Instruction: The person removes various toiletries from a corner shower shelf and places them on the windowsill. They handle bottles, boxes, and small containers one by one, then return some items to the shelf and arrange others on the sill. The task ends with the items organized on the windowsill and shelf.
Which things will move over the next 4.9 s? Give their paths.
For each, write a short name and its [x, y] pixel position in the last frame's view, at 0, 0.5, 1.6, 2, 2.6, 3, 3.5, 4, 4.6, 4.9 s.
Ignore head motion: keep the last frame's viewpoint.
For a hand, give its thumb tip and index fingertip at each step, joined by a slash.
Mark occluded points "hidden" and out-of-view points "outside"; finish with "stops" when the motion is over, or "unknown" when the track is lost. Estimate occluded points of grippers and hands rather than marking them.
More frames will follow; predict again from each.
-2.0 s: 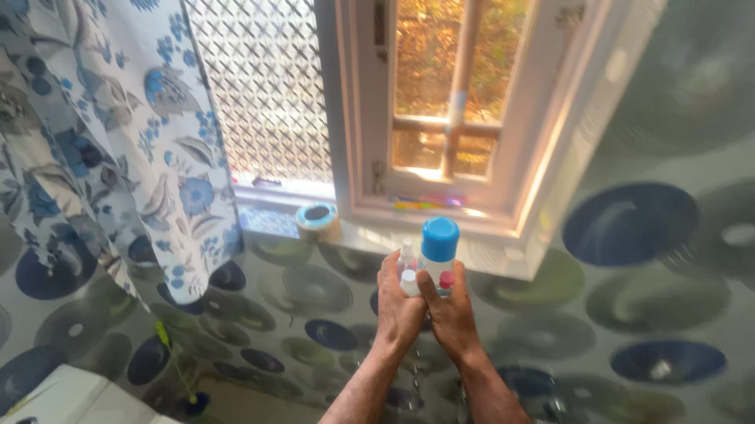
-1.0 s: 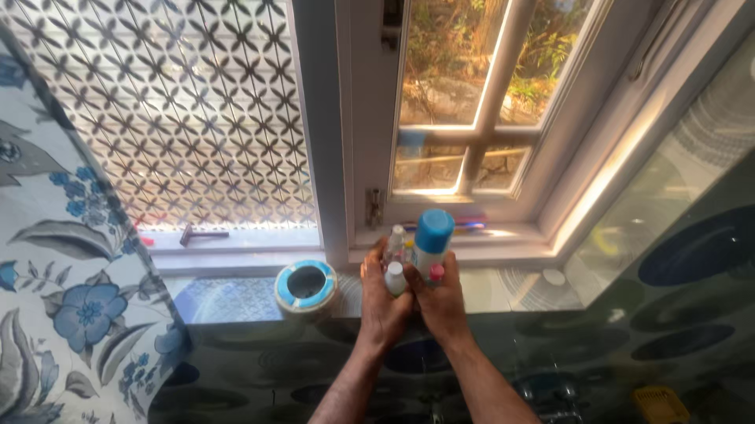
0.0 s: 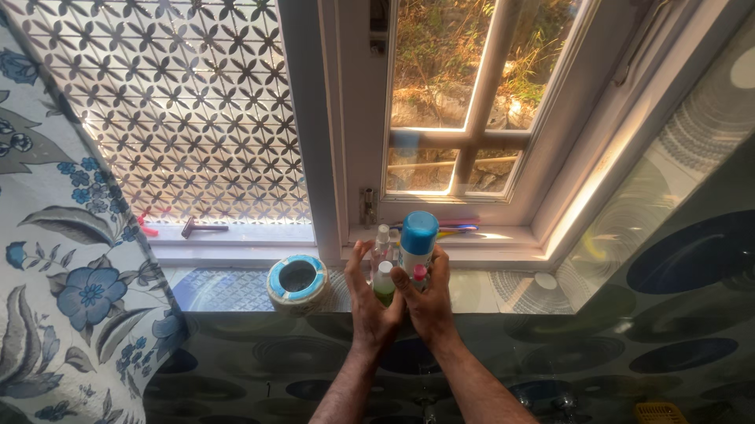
left hand: [404, 281]/[358, 243] [397, 275]/[353, 244] [391, 289]/[352, 247] [394, 288]/[351, 248] [403, 305]/[359, 261] [556, 351]/[581, 303] outside unknown
right hand: [399, 273]/[418, 243] [394, 272]/[413, 247] [412, 290]/[440, 249] [406, 294]/[437, 247] [424, 297]/[464, 251] [573, 336]/[595, 303] outside unknown

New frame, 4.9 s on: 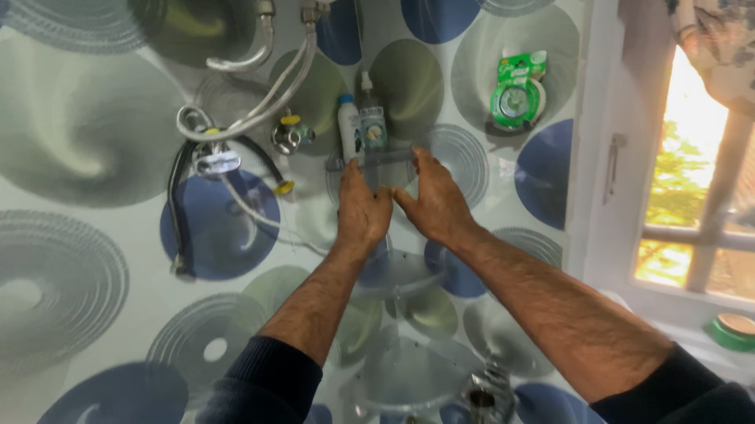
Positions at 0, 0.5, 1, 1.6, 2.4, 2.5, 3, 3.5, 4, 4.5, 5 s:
white bottle with blue cap: [349, 127] [349, 127] [349, 127] [362, 129] [359, 115] [362, 111] [362, 121] [324, 364] outside hidden hidden
clear sanitizer spray bottle: [372, 118] [372, 118] [372, 118] [379, 121] [378, 110] [380, 105] [389, 112] [368, 341] outside hidden hidden
left hand: [384, 184]/[351, 156] [382, 159]/[354, 140] [376, 152]/[348, 146] [370, 154]/[351, 154] [366, 147]/[349, 136] [365, 144]/[351, 133] [372, 150]/[357, 141] [352, 380]/[326, 360] outside unknown
right hand: [395, 194]/[419, 149] [392, 157]/[405, 129] [377, 152]/[401, 136] [369, 152]/[395, 134] [369, 138]/[389, 134] [371, 133]/[389, 125] [379, 140]/[393, 127] [372, 374]/[375, 329] outside unknown

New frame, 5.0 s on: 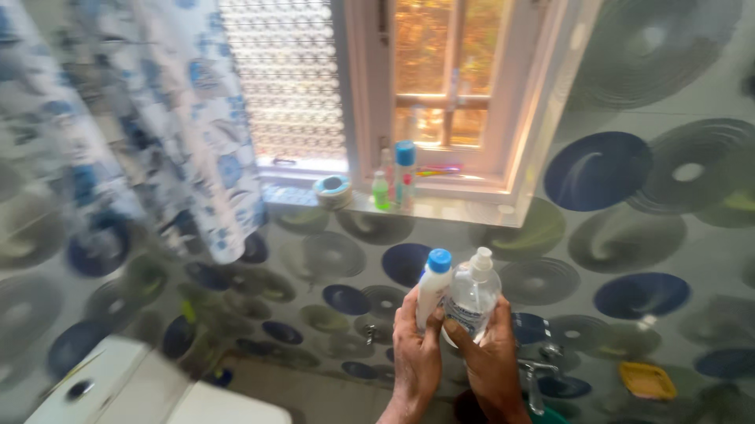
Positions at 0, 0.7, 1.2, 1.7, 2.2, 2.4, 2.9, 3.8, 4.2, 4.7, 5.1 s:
white bottle with blue cap: [433, 289] [443, 195] [458, 167] [457, 169] [450, 171] [448, 173] stops
clear sanitizer spray bottle: [472, 298] [469, 190] [478, 162] [479, 160] [477, 161] [477, 162] [477, 165] [474, 169] [472, 162] [475, 161] [473, 167]
left hand: [439, 308]/[428, 283] [446, 215]/[439, 199] [457, 185]/[451, 168] [462, 189]/[448, 171] [458, 188]/[444, 171] [458, 190]/[446, 178] [457, 189]/[445, 178] [455, 192]/[442, 180] [455, 187]/[443, 176] [454, 189]/[439, 176] [453, 190]/[437, 174]
right hand: [449, 323]/[475, 286] [451, 214]/[475, 193] [462, 185]/[485, 166] [461, 188]/[485, 166] [457, 187]/[480, 173] [456, 189]/[478, 171] [455, 189]/[477, 175] [453, 194]/[473, 179] [453, 189]/[472, 176] [452, 188]/[473, 171] [451, 194]/[475, 178]

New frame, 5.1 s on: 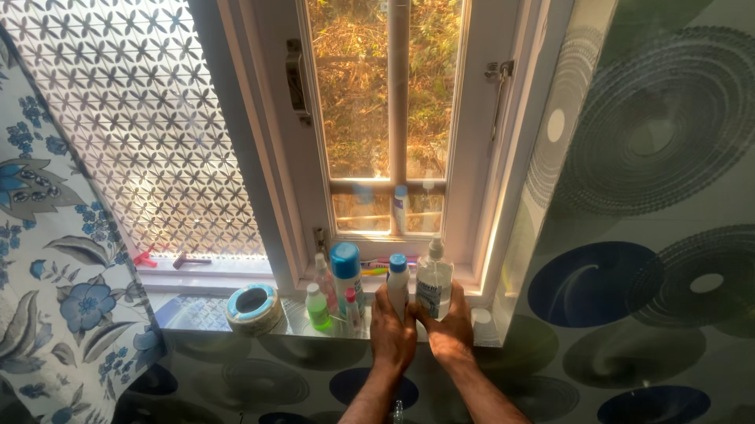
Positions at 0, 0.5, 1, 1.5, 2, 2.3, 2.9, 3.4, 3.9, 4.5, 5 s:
white bottle with blue cap: [398, 286] [399, 285] [426, 281] stops
clear sanitizer spray bottle: [433, 283] [436, 282] [462, 272] stops
left hand: [412, 302]/[389, 280] [407, 314]/[385, 275] [421, 336]/[400, 289] outside outside unknown
right hand: [409, 308]/[438, 281] [420, 311]/[442, 280] [444, 324]/[481, 288] outside outside unknown

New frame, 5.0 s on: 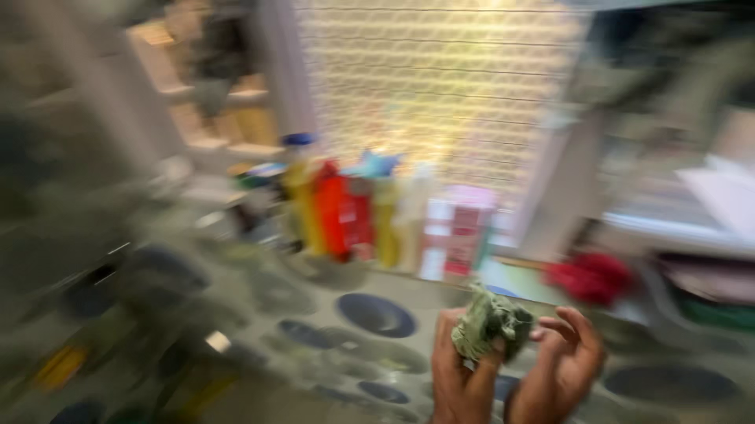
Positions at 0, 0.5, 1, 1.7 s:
green cloth scrubber: [491, 326] [198, 402] outside outside
left hand: [498, 336]/[487, 309] [148, 395]/[208, 394] outside outside
right hand: [553, 331]/[569, 309] outside/[203, 393] outside outside

